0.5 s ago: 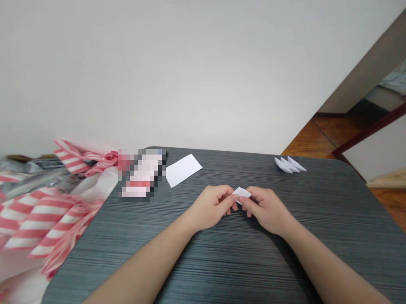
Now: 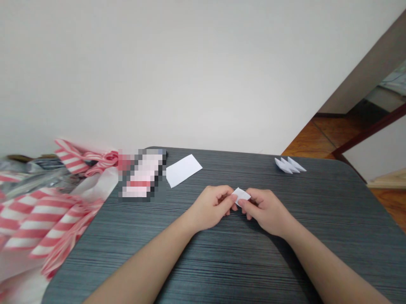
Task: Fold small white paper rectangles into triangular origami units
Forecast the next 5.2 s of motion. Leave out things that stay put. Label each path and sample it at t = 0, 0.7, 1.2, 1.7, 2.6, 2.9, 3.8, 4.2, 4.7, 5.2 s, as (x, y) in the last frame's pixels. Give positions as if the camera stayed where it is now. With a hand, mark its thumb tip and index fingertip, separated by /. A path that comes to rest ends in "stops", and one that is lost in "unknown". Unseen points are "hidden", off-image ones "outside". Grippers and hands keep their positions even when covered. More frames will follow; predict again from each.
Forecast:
left hand: (239, 197)/(237, 207) (236, 194)/(233, 204) (237, 196)/(234, 211) (238, 197)/(233, 214) (235, 194)/(230, 212) (235, 194)/(231, 210) (234, 194)/(230, 211) (235, 193)/(233, 208) stops
right hand: (240, 202)/(243, 212) (240, 203)/(244, 216) (243, 198)/(245, 209) (246, 194)/(249, 207) (242, 200)/(247, 212) (239, 204)/(242, 213) (244, 195)/(247, 208) (245, 194)/(248, 207) (244, 196)/(244, 200) (243, 202)/(241, 198)

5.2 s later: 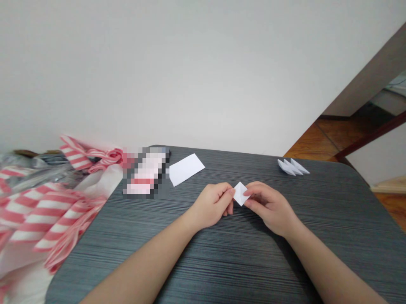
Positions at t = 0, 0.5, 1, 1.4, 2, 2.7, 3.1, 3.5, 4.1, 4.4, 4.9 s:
right hand: (246, 202)/(244, 199) (248, 196)/(248, 200) (246, 200)/(242, 202) (246, 196)/(243, 202) (247, 196)/(244, 194) (246, 194)/(245, 205) (245, 196)/(243, 205) (245, 196)/(243, 205) (244, 198)/(246, 212) (242, 202)/(244, 213) (245, 198)/(248, 210)

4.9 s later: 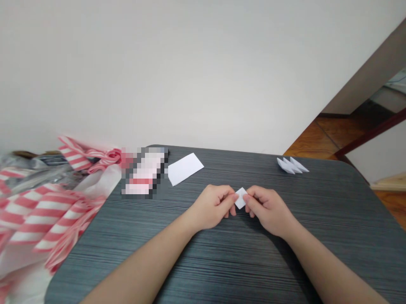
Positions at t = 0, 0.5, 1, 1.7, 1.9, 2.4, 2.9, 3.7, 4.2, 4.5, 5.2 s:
small folded white origami paper: (240, 198) (243, 197) (244, 197) (243, 199) (243, 201) (240, 206) (238, 202) (238, 196) (238, 190) (235, 192) (241, 194)
left hand: (238, 196)/(235, 211) (237, 193)/(234, 209) (237, 196)/(233, 209) (239, 198)/(236, 209) (239, 198)/(234, 213) (240, 200)/(236, 211) (237, 194)/(231, 207) (238, 195)/(237, 200) (237, 194)/(236, 200) (234, 192)/(233, 204) (237, 195)/(235, 203)
right hand: (244, 197)/(247, 209) (245, 194)/(249, 207) (246, 194)/(249, 208) (244, 198)/(246, 209) (243, 199)/(246, 211) (243, 200)/(245, 213) (244, 200)/(249, 215) (246, 197)/(247, 208) (242, 202)/(239, 199) (245, 201)/(238, 201) (246, 195)/(245, 193)

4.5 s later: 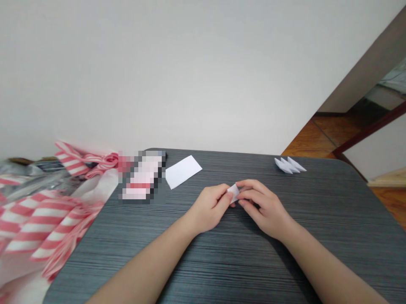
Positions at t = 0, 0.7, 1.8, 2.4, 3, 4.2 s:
left hand: (233, 194)/(232, 206) (235, 196)/(234, 205) (235, 195)/(236, 207) (240, 205)/(240, 207) (236, 197)/(237, 209) (237, 200)/(236, 212)
right hand: (243, 202)/(236, 203) (245, 197)/(243, 194) (243, 201)/(239, 206) (244, 198)/(244, 202) (243, 198)/(243, 207) (241, 199)/(245, 210)

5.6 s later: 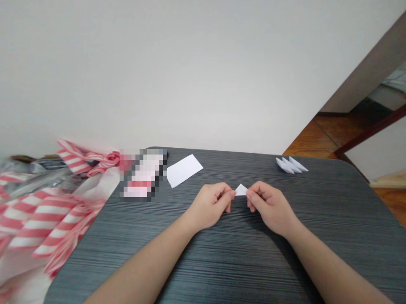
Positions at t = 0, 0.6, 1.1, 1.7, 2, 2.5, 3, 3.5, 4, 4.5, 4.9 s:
small folded white origami paper: (241, 191) (242, 188) (242, 191) (240, 193) (238, 198) (238, 199) (235, 197) (239, 199) stops
left hand: (234, 193)/(230, 207) (233, 193)/(230, 207) (235, 195)/(231, 207) (236, 195)/(231, 206) (237, 196)/(233, 207) (239, 199)/(235, 206) (239, 201)/(232, 214) (239, 198)/(238, 201) (238, 197)/(241, 201) (238, 199)/(241, 200) (238, 195)/(241, 198)
right hand: (247, 193)/(250, 203) (249, 190)/(252, 201) (248, 192)/(251, 203) (246, 196)/(250, 207) (242, 201)/(245, 210) (243, 201)/(247, 211) (243, 199)/(246, 210) (246, 195)/(247, 204) (241, 201)/(241, 199) (240, 201)/(239, 199) (243, 198)/(239, 197)

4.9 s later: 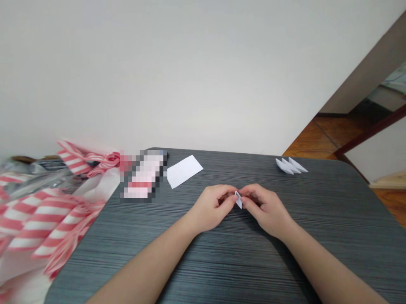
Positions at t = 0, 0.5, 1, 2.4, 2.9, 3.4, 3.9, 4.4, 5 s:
left hand: (237, 197)/(241, 199) (236, 195)/(238, 192) (236, 197)/(236, 189) (237, 197)/(236, 207) (238, 198)/(237, 207) (238, 198)/(236, 209) (237, 197)/(234, 208) (238, 200)/(237, 212) (235, 194)/(236, 204)
right hand: (242, 199)/(239, 198) (245, 197)/(236, 193) (242, 198)/(238, 196) (240, 203)/(241, 211) (239, 204)/(243, 214) (239, 202)/(244, 215) (240, 202)/(241, 214) (240, 200)/(240, 206) (246, 194)/(244, 198)

